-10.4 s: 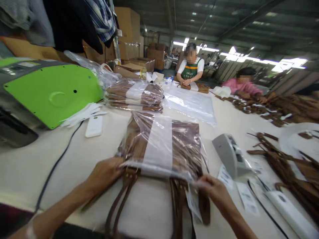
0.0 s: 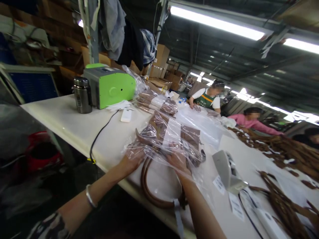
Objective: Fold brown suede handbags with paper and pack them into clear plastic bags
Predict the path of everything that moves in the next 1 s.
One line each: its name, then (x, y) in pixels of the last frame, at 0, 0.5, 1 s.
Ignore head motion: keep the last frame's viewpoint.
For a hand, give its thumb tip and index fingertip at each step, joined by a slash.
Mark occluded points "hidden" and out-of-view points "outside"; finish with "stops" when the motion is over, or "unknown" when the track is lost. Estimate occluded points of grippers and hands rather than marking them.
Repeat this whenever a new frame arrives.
clear plastic bag: (170, 143) (168, 145) (161, 150)
left hand: (141, 157)/(147, 153) (143, 176)/(141, 180) (144, 185)/(151, 171)

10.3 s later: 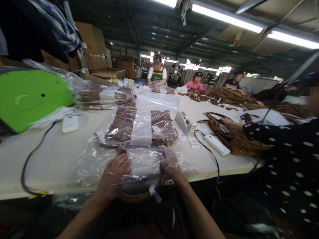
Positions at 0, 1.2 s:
left hand: (128, 166)/(131, 161) (149, 194)/(153, 189)
right hand: (160, 152)/(162, 146) (159, 177)/(155, 183)

